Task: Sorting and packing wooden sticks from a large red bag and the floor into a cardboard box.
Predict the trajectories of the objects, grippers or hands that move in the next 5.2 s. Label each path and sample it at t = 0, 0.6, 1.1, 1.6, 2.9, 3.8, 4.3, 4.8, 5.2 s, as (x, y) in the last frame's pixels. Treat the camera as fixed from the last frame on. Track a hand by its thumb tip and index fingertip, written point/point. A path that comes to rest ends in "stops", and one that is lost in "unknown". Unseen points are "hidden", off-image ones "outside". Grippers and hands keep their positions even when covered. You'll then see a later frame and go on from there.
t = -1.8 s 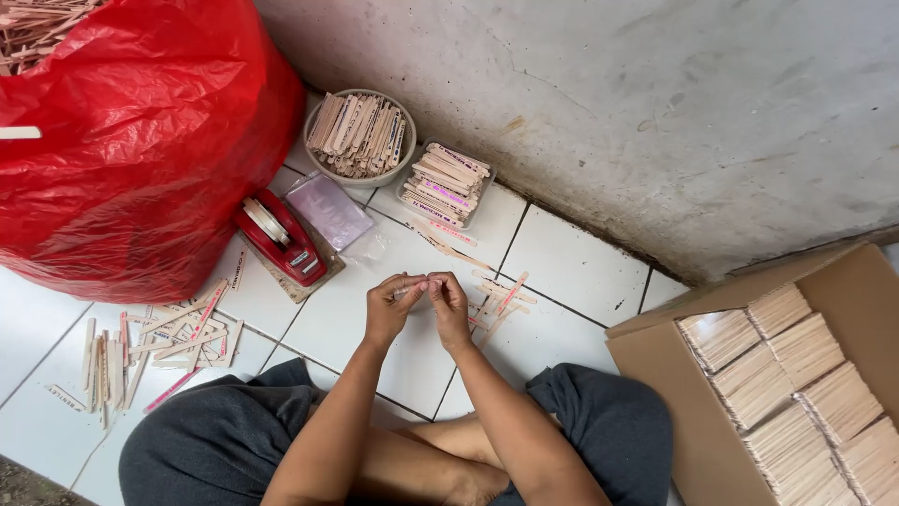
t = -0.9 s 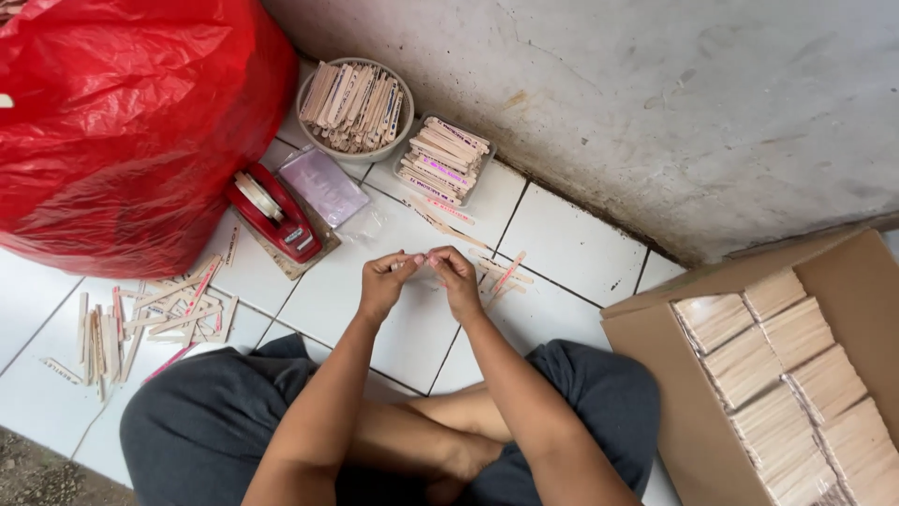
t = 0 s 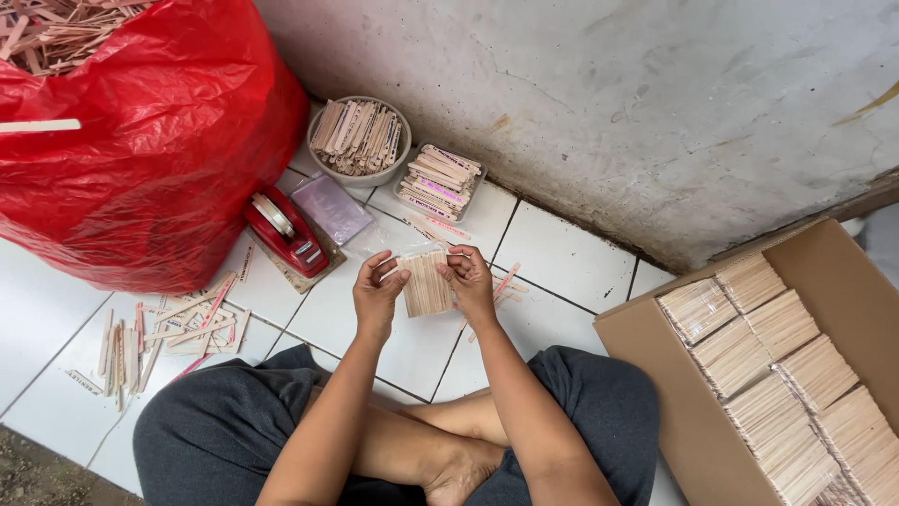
plastic-wrapped pack of wooden sticks: (426, 282) (428, 291) (425, 293) (418, 281) (414, 283) (405, 279) (221, 259) (216, 254) (225, 250)
left hand: (410, 269)/(390, 252) (413, 272)/(410, 268) (406, 267)/(407, 262) (401, 271)/(399, 274) (394, 277)/(408, 274) (404, 277)/(401, 268) (211, 248)/(197, 248) (207, 242)/(194, 245) (217, 237)/(204, 238)
right hand: (438, 265)/(450, 250) (444, 261)/(444, 258) (440, 261)/(439, 259) (429, 269)/(429, 273) (420, 279)/(418, 273) (411, 267)/(414, 264) (310, 244)/(317, 250) (321, 251)/(323, 252) (320, 265)/(323, 267)

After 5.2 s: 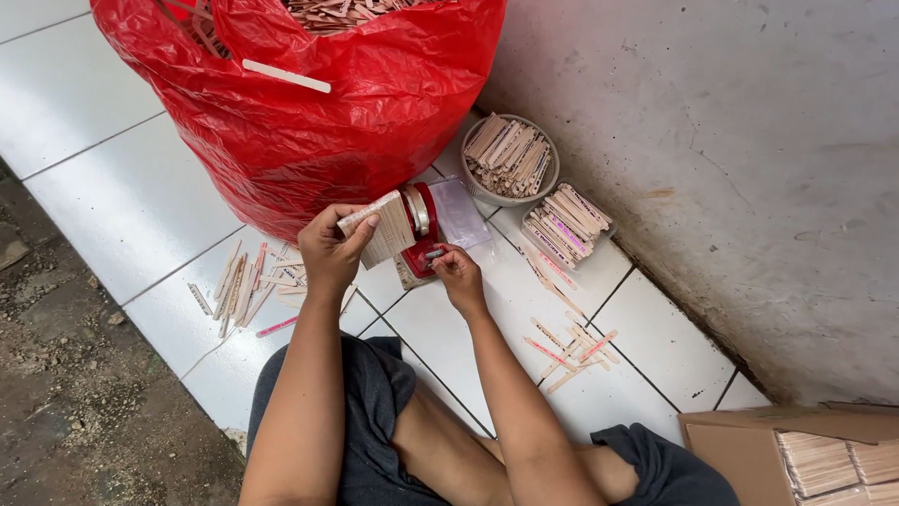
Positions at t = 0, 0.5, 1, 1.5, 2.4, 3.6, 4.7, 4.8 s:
plastic-wrapped pack of wooden sticks: (381, 231) (436, 247) (493, 262) (517, 274) (718, 411) outside outside outside
left hand: (379, 217)/(366, 213) (427, 254)/(443, 257) (499, 292)/(505, 288) (517, 311)/(527, 309) (692, 363)/(684, 359) (837, 444)/(825, 422) (510, 340)/(526, 315) (516, 338)/(534, 318)
right hand: (433, 262)/(435, 265) (495, 257)/(488, 255) (499, 284)/(495, 277) (514, 298)/(527, 274) (703, 389)/(716, 366) outside (577, 343)/(572, 308) (571, 339)/(571, 310)

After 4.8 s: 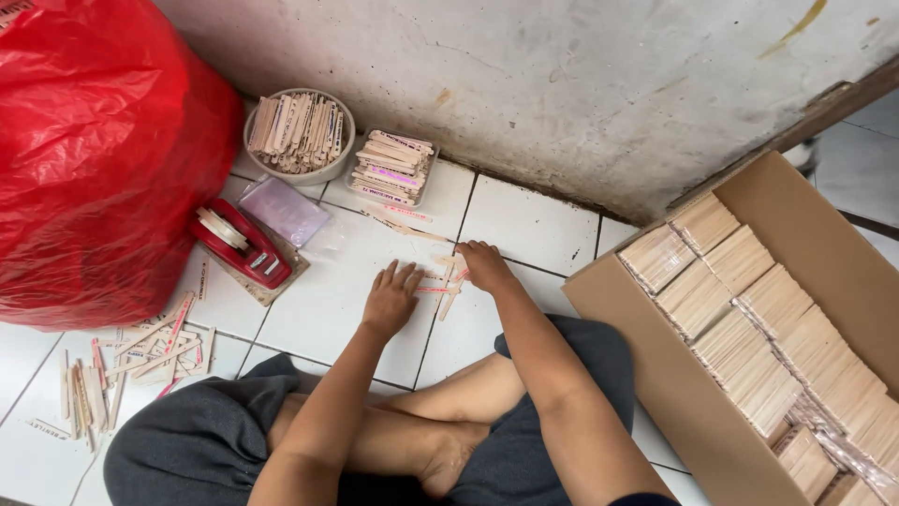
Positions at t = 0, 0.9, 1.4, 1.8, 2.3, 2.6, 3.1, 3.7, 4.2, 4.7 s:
small bunch of wooden sticks: (447, 282) (406, 259) (364, 266) (369, 268) (348, 259) (356, 259) (384, 269) (338, 258) (333, 249) (333, 253)
left hand: (413, 299)/(421, 274) (403, 257)/(417, 264) (358, 259)/(372, 262) (374, 258)/(385, 265) (350, 251)/(360, 250) (355, 251)/(371, 261) (382, 259)/(396, 266) (339, 253)/(354, 252) stops
right hand: (469, 275)/(457, 249) (415, 269)/(409, 252) (443, 275)/(443, 263) (435, 263)/(432, 258) (465, 263)/(464, 252) (450, 276)/(450, 271) (398, 280)/(397, 276) (420, 258)/(416, 254) (402, 225)/(405, 223) (430, 224)/(426, 222)

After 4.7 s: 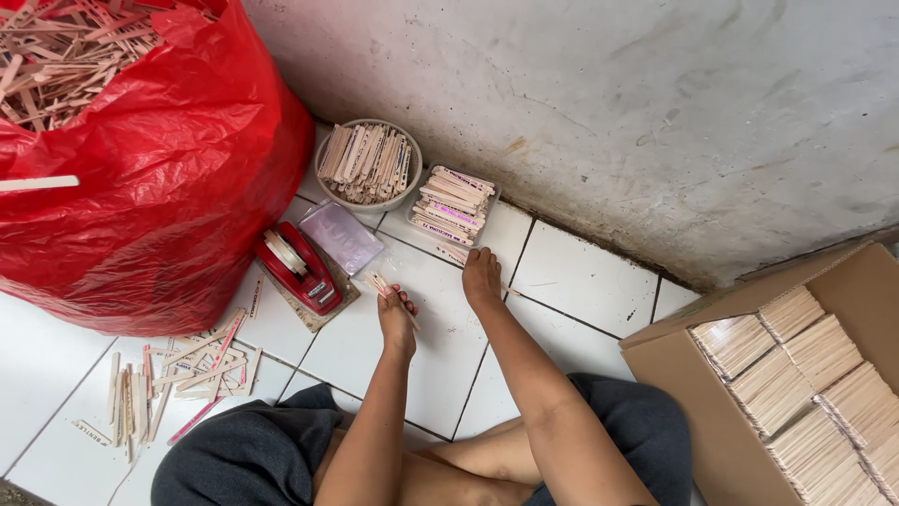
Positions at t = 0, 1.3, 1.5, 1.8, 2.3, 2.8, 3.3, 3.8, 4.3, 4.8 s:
small bunch of wooden sticks: (392, 298) (424, 327) (446, 334) (448, 322) (440, 318) (440, 316) (448, 325) stops
left hand: (384, 287)/(398, 286) (411, 303)/(424, 306) (446, 315)/(455, 317) (456, 317)/(457, 323) (441, 312)/(449, 322) (447, 320)/(452, 326) (449, 318)/(459, 318) (450, 319)/(460, 312) (454, 323)/(460, 312) (447, 310)/(460, 318)
right hand: (476, 262)/(472, 259) (431, 329)/(435, 326) (450, 315)/(453, 311) (457, 306)/(458, 310) (444, 318)/(448, 307) (443, 310)/(446, 285) stops

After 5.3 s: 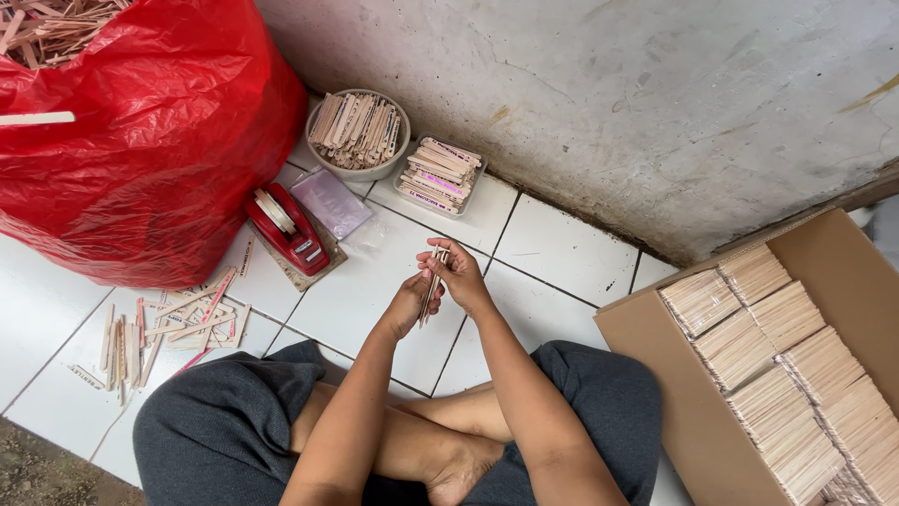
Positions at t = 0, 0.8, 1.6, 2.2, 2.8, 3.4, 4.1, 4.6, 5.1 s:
small bunch of wooden sticks: (433, 282) (418, 281) (422, 276) (425, 270) (416, 274) (420, 284) (429, 277) stops
left hand: (426, 269)/(440, 281) (415, 262)/(426, 267) (424, 263)/(434, 274) (423, 262)/(431, 276) (411, 269)/(425, 281) (414, 271)/(426, 296) (421, 265)/(438, 283) stops
right hand: (427, 261)/(429, 238) (414, 341)/(419, 241) (409, 321)/(431, 227) (436, 253)/(427, 248) (424, 264)/(426, 243) (428, 276)/(422, 263) (437, 265)/(440, 253) (446, 264)/(447, 244) (444, 261)/(438, 253)

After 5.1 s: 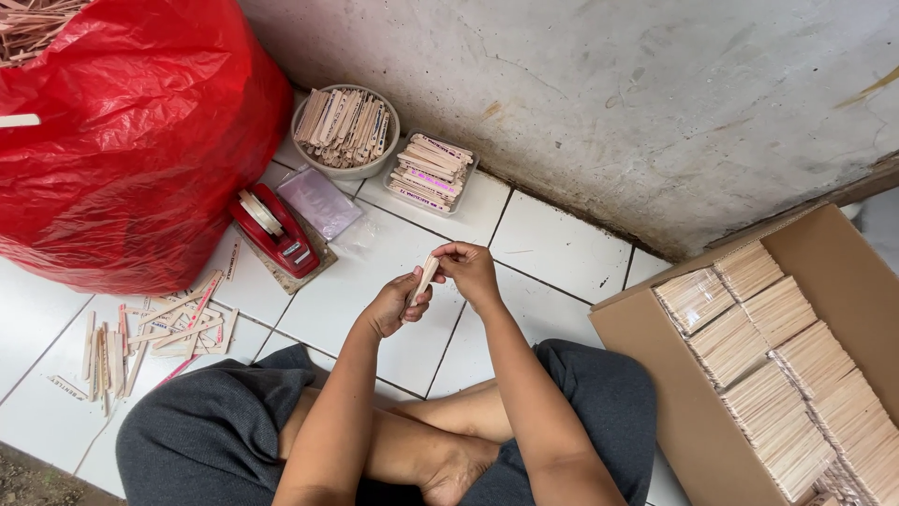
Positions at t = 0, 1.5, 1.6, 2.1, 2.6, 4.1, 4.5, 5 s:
small bunch of wooden sticks: (424, 278) (415, 270) (414, 275) (426, 281) (421, 284) (441, 266) stops
left hand: (418, 262)/(437, 279) (414, 263)/(426, 271) (408, 258)/(425, 269) (425, 274)/(433, 280) (423, 266)/(423, 264) (376, 235)/(378, 241) (376, 238)/(360, 237) (375, 240)/(379, 235)
right hand: (440, 262)/(434, 253) (404, 316)/(411, 234) (407, 314)/(414, 233) (415, 260)/(414, 268) (419, 258)/(430, 267) (457, 242)/(460, 258) stops

